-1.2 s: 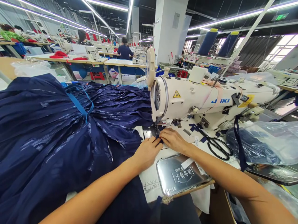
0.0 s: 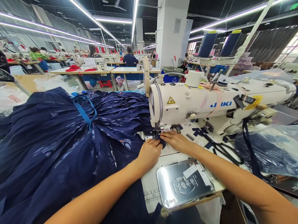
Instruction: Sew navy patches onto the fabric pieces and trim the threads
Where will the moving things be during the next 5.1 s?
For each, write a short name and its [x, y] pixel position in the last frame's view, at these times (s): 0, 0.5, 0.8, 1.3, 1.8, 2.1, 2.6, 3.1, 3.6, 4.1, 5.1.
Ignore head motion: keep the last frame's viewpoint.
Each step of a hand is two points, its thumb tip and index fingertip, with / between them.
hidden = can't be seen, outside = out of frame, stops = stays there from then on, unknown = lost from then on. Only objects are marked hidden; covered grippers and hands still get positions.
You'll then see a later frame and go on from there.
navy fabric piece: [154, 140] [153, 139] [153, 138] [153, 136] [149, 133] [149, 133] [149, 133] [150, 132] [149, 134] [149, 133] [142, 126]
left hand: [159, 148]/[161, 148] [159, 145]/[161, 146] [160, 145]/[161, 144] [161, 146]/[162, 143] [151, 145]/[158, 145] [154, 146]/[159, 142] [153, 144]/[160, 142] [149, 142]/[159, 142] [149, 146]/[158, 144] [149, 145]/[158, 142] [153, 139]/[152, 139]
right hand: [167, 139]/[159, 138] [167, 138]/[159, 136] [167, 138]/[159, 136] [167, 137]/[159, 136] [164, 142]/[160, 139] [163, 142]/[158, 142] [165, 143]/[160, 144] [165, 143]/[160, 143] [165, 144]/[161, 145] [164, 144]/[160, 144] [162, 130]/[160, 133]

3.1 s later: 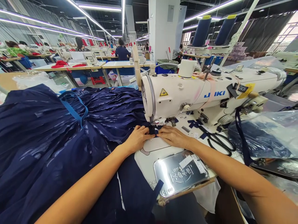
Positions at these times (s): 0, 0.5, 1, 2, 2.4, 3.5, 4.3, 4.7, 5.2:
navy fabric piece: [145, 128] [144, 129] [144, 128] [137, 122] [135, 121] [137, 120] [142, 125] [142, 125] hidden
navy fabric piece: [142, 194] [142, 194] [142, 194] [142, 194] [142, 194] [142, 194] outside outside outside
left hand: [145, 137]/[155, 137] [145, 141]/[154, 138] [145, 140]/[154, 137] [148, 134]/[148, 133] [143, 133]/[149, 127] [144, 129]/[150, 126] [138, 174]/[139, 171] [141, 197]/[137, 199] [152, 185]/[147, 193]
right hand: [161, 137]/[156, 137] [160, 138]/[157, 139] [159, 138]/[156, 139] [158, 125]/[156, 127] [160, 129]/[158, 129] [158, 129]/[157, 129] [160, 132]/[159, 132] [160, 132]/[159, 132] [161, 134]/[159, 133]

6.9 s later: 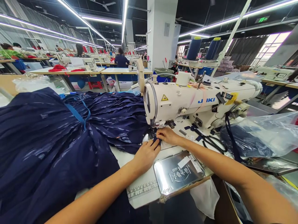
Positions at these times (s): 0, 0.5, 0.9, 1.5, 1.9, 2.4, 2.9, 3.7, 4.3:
navy fabric piece: [145, 142] [145, 143] [144, 140] [146, 137] [145, 136] [145, 134] [144, 130] stops
left hand: [154, 151]/[159, 147] [154, 152]/[158, 148] [152, 151]/[156, 147] [154, 146]/[157, 143] [154, 144]/[157, 141] [149, 144]/[155, 142] [151, 140]/[152, 139] [147, 144]/[155, 140] [146, 145]/[155, 140]
right hand: [157, 136]/[159, 139] [159, 139]/[157, 142] [161, 140]/[156, 139] [162, 137]/[155, 136] [162, 136]/[155, 134] [160, 135]/[155, 133] [158, 137]/[156, 138] [159, 140]/[155, 141] [159, 140]/[155, 141]

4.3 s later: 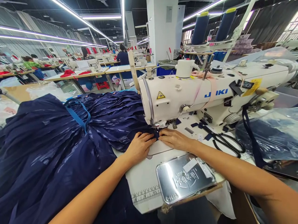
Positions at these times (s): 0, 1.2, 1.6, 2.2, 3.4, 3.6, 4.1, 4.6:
navy fabric piece: [144, 133] [139, 128] [136, 125] [137, 125] [133, 137] [129, 122] stops
navy fabric piece with lace: hidden hidden hidden hidden [119, 199] [114, 183] [134, 159] [130, 159]
left hand: [148, 146]/[158, 140] [150, 136]/[153, 134] [146, 137]/[150, 133] [147, 134]/[152, 130] [134, 145]/[139, 140] [97, 167]/[108, 154] [129, 155]/[134, 152] [115, 161]/[130, 156]
right hand: [162, 140]/[158, 141] [161, 129]/[158, 131] [160, 130]/[159, 134] [161, 133]/[160, 133] [164, 139]/[161, 138] [137, 167]/[128, 155] [127, 131]/[127, 125] [196, 123]/[195, 125]

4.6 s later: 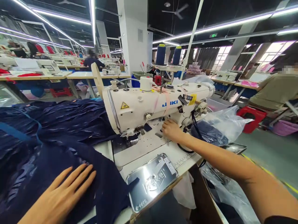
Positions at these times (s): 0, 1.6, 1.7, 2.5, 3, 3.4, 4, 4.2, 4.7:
navy fabric piece with lace: [95, 180] [108, 174] [108, 172] [122, 162] [121, 153] [122, 153] [122, 153] [122, 152] [121, 150]
small navy patch: [163, 129] hidden hidden hidden [139, 146] [140, 145] [133, 146] [133, 148] [131, 149]
left hand: [72, 189]/[95, 176] [114, 182]/[120, 178] [114, 177]/[121, 172] [132, 155]/[126, 165] [128, 160]/[133, 159] [129, 167]/[136, 158] [129, 168]/[134, 161] [129, 167]/[134, 161] [128, 168]/[133, 158]
right hand: [163, 130]/[164, 132] [100, 146]/[104, 136] [119, 157]/[114, 156] [146, 147]/[145, 150] [139, 147]/[140, 147] [141, 145]/[143, 147] [133, 147]/[135, 148] [134, 146]/[135, 148] [137, 153]/[133, 153]

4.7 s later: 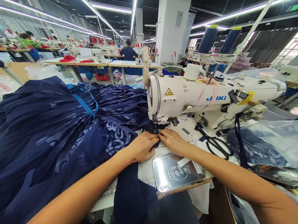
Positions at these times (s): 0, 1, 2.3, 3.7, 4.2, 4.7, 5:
navy fabric piece with lace: [148, 132] [146, 130] [146, 126] [145, 128] [144, 125] [139, 121] [137, 119]
small navy patch: [157, 134] [155, 130] [155, 129] [155, 129] [155, 128] hidden hidden
left hand: [154, 149]/[159, 142] [157, 147]/[156, 134] [151, 136]/[153, 134] [143, 138]/[154, 135] [142, 133]/[154, 131] [148, 133]/[147, 133] [144, 131]/[149, 127]
right hand: [162, 138]/[158, 138] [163, 133]/[156, 131] [158, 134]/[156, 134] [159, 137]/[156, 136] [159, 135]/[156, 133] [157, 124]/[154, 124] [159, 127]/[159, 128]

